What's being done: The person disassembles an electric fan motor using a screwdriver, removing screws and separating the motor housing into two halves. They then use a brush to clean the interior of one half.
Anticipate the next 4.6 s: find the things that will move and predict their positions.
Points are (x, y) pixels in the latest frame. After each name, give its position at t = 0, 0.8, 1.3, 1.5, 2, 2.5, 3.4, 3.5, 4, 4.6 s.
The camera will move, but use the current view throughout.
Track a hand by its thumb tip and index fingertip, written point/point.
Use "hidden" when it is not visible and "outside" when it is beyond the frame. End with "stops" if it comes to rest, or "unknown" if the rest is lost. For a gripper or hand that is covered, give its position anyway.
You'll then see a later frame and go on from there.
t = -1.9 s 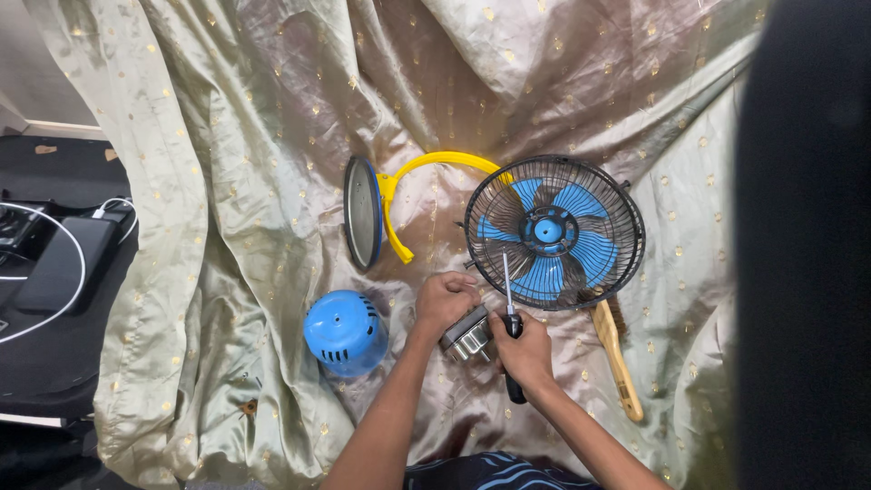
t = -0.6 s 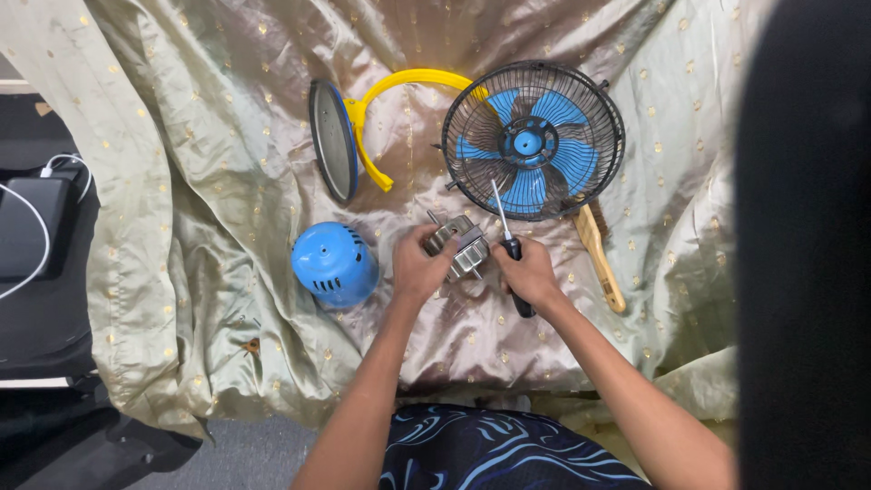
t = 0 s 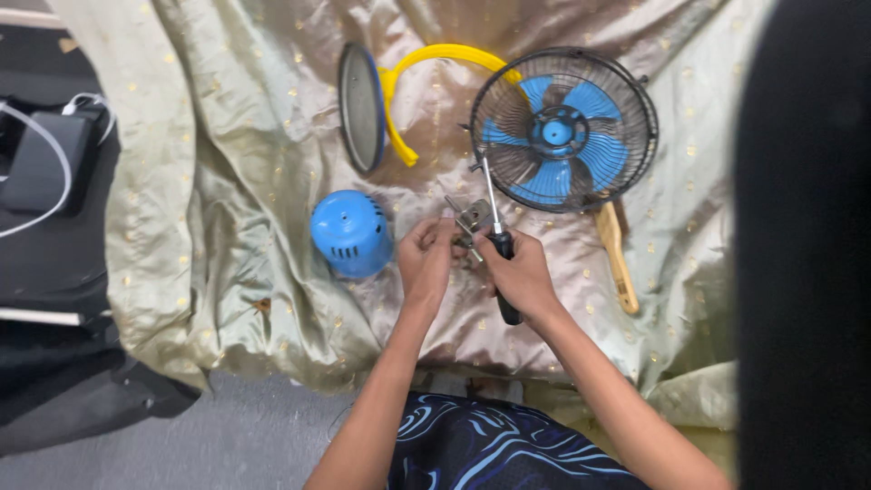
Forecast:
black-handled screwdriver: (501, 242) (488, 165) (478, 174) (481, 175) (397, 124) (337, 172) (561, 258) (559, 251) (531, 229) (550, 223)
metal motor housing half: (480, 246) (467, 249) (467, 249) (467, 249) (467, 249) (467, 249) (491, 244) (493, 243) (504, 240) (517, 240)
metal motor housing half: (472, 220) (455, 225) (455, 225) (455, 225) (455, 225) (455, 225) (501, 214) (501, 216) (492, 215) (496, 205)
stator with red copper windings: (475, 235) (458, 237) (458, 237) (458, 237) (458, 237) (458, 237) (511, 222) (510, 224) (500, 226) (504, 215)
metal rotor with shaft: (472, 231) (485, 232) (485, 232) (485, 232) (485, 232) hidden hidden hidden (486, 223) (496, 221)
left hand: (449, 214)/(458, 221) (286, 261)/(276, 250) (304, 278)/(305, 266) (295, 281)/(298, 269) (252, 296)/(249, 281) (276, 294)/(277, 281) (505, 240)/(493, 194) (505, 243)/(493, 192) (460, 262)/(450, 215) (458, 220)/(446, 209)
right hand: (477, 239)/(476, 248) (483, 186)/(492, 172) (488, 207)/(495, 190) (488, 203)/(491, 185) (366, 156)/(387, 145) (305, 178)/(318, 187) (532, 259)/(538, 257) (532, 252)/(541, 249) (480, 249)/(525, 209) (515, 223)/(528, 215)

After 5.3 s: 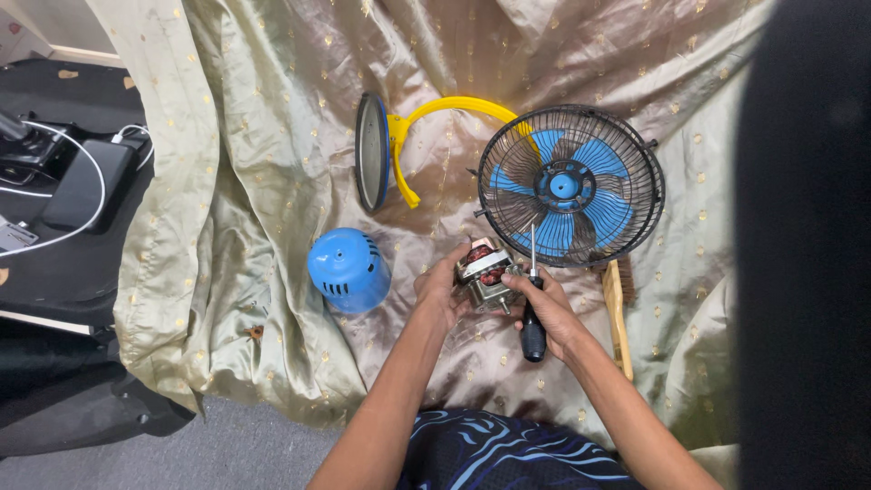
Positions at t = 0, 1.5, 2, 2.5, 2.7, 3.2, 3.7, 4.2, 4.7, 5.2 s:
black-handled screwdriver: (533, 286) (556, 291) (544, 293) (512, 294) (478, 296) (355, 293) (280, 314) (281, 326) (290, 332) (298, 350)
metal motor housing half: (495, 289) (540, 262) (538, 259) (500, 256) (466, 255) (344, 252) (276, 278) (303, 290) (298, 302) (301, 324)
metal motor housing half: (478, 250) (446, 257) (457, 251) (451, 256) (449, 258) (443, 263) stops
stator with red copper windings: (485, 265) (470, 265) (483, 268) (476, 273) (473, 276) (465, 281) stops
metal rotor with shaft: (486, 268) (457, 262) (467, 257) hidden hidden hidden (404, 262) stops
left hand: (465, 244)/(465, 260) (459, 249)/(433, 256) (475, 258)/(437, 249) (463, 246)/(467, 233) (428, 235)/(433, 234) (285, 262)/(305, 246) (240, 287)/(253, 269) (267, 291)/(290, 291) (245, 272)/(270, 272) (248, 296)/(274, 284)
right hand: (507, 278)/(511, 271) (550, 262)/(539, 258) (586, 238)/(519, 259) (535, 231)/(490, 262) (493, 223)/(448, 260) (347, 219)/(325, 266) (261, 250)/(253, 294) (268, 271)/(261, 304) (270, 274)/(268, 318) (275, 291)/(274, 338)

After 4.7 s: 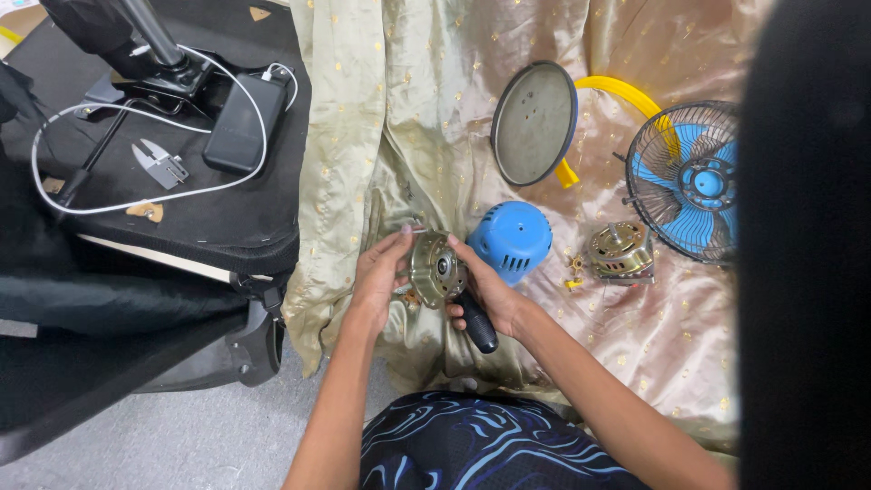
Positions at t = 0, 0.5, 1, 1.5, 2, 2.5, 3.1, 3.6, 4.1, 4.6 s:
black-handled screwdriver: (465, 299) (470, 319) (476, 318) (561, 296) (657, 279) (652, 264) (693, 241) (545, 192) (509, 229) (680, 288)
metal motor housing half: (434, 268) (436, 292) (438, 278) (396, 240) (387, 252) stops
metal motor housing half: (618, 248) (618, 248) (618, 248) (618, 248) (609, 233) (601, 231) (605, 184) (481, 201) (387, 241) (379, 247)
stator with red copper windings: (626, 269) (626, 269) (626, 269) (626, 269) (620, 245) (607, 247) (642, 244) (627, 257) stops
metal rotor with shaft: (618, 242) (618, 242) (618, 242) (618, 242) (620, 235) (610, 239) (640, 240) (623, 256) stops
left hand: (407, 232)/(422, 235) (418, 257)/(437, 248) (476, 301)/(423, 241) (433, 264)/(386, 207) (643, 253)/(589, 215) (627, 241)/(566, 231) (625, 169)/(573, 188) (455, 195)/(488, 219) (387, 251)/(368, 251) (559, 252)/(568, 233)
right hand: (452, 238)/(436, 282) (449, 255)/(439, 304) (456, 254)/(446, 294) (532, 296)/(542, 298) (634, 260)/(633, 270) (630, 262)/(628, 270) (669, 223)/(667, 230) (513, 199)/(513, 179) (486, 231)/(483, 216) (657, 269)/(659, 274)

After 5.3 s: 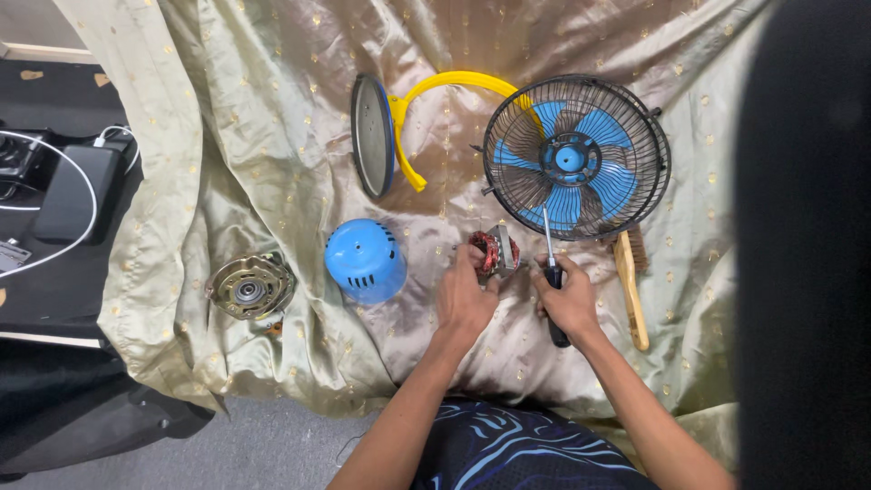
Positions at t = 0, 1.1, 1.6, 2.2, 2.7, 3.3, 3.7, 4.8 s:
black-handled screwdriver: (553, 275) (574, 309) (517, 250) (300, 266) (303, 272) (522, 248) (508, 263) (350, 186)
stator with red copper windings: (493, 252) (486, 243) (470, 251) (447, 262) (447, 262) (472, 249) (477, 246) (311, 184)
metal rotor with shaft: (487, 252) (541, 292) (485, 224) (262, 243) (269, 262) (268, 270) stops
left hand: (497, 282)/(478, 255) (487, 275)/(457, 235) (481, 217)/(474, 214) (256, 228)/(237, 239) (261, 263)/(231, 255) (325, 249)/(324, 238) (465, 279)/(460, 247) (320, 195)/(296, 180)
right hand: (532, 272)/(537, 262) (549, 307)/(554, 305) (484, 255)/(498, 248) (276, 277)/(270, 263) (271, 291)/(277, 272) (481, 248)/(514, 245) (466, 255)/(480, 265) (316, 186)/(323, 185)

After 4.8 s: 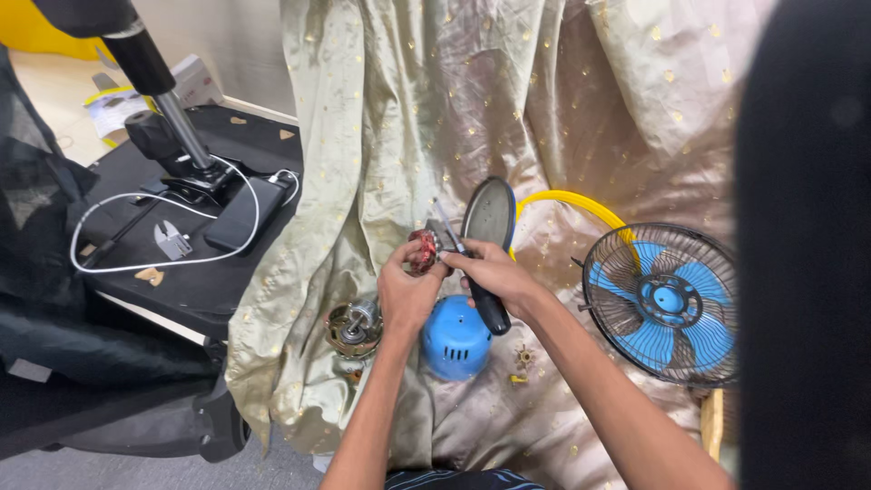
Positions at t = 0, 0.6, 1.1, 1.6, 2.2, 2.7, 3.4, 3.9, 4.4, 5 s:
black-handled screwdriver: (467, 260) (467, 271) (569, 351) (670, 394) (715, 423) (742, 448) (690, 394) (706, 405) (640, 334) (640, 334)
wooden brush: (713, 429) (713, 429) (713, 429) (713, 429) (713, 429) (713, 429) (713, 429) (713, 429) (730, 431) (711, 452)
blue plastic motor cover: (456, 338) (456, 338) (456, 338) (469, 314) (514, 310) (537, 288) (724, 294) stops
black fan cage with blue blades: (667, 301) (667, 301) (667, 301) (661, 292) (674, 318) (684, 321) (662, 310) (666, 318) stops
stator with red copper windings: (427, 249) (408, 277) (413, 271) stops
left hand: (440, 261)/(421, 243) (409, 270)/(388, 257) (478, 285)/(469, 265) (485, 317)/(447, 274) (486, 295)/(484, 310) (496, 284)/(527, 298) (629, 306)/(608, 280) (673, 410)/(659, 424) (562, 361)/(557, 331) (501, 349)/(497, 326)
right hand: (443, 253)/(443, 253) (447, 259)/(449, 261) (548, 347)/(552, 344) (656, 356)/(655, 371) (704, 395)/(691, 394) (734, 422)/(726, 423) (673, 369)/(675, 377) (686, 400)/(732, 403) (721, 420)/(737, 414) (691, 453)/(709, 449)

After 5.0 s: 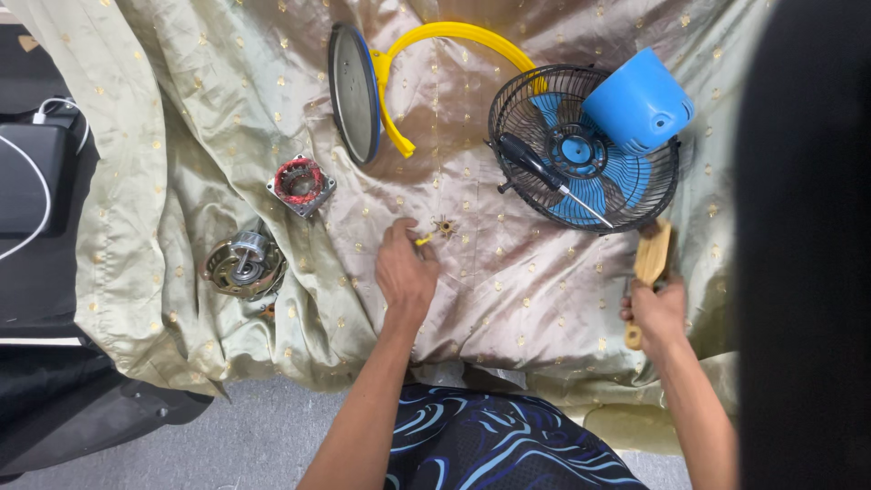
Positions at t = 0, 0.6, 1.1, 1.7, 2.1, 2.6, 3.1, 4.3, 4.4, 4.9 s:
wooden brush: (646, 280) (538, 308) (479, 279) (547, 260) (557, 255) (544, 278) (522, 279) (532, 312) (525, 294) (526, 306)
stator with red copper windings: (301, 185) (301, 185) (304, 180) (401, 217) (422, 239) (436, 244) (438, 238) (443, 231) (447, 233) (453, 236)
left hand: (424, 248)/(413, 224) (419, 239)/(413, 220) (323, 206)/(266, 158) (426, 199)/(404, 191) (414, 206)/(440, 228) (419, 217)/(437, 229) (419, 215)/(440, 228) (424, 212)/(444, 227) (432, 218)/(444, 226) (446, 220)/(447, 225)
right hand: (630, 281)/(645, 271) (518, 303)/(525, 305) (468, 280)/(468, 253) (508, 274)/(515, 214) (506, 260)/(504, 209) (507, 274)/(499, 224) (500, 275)/(495, 223) (504, 277)/(500, 216) (497, 259)/(496, 201) (518, 262)/(521, 208)

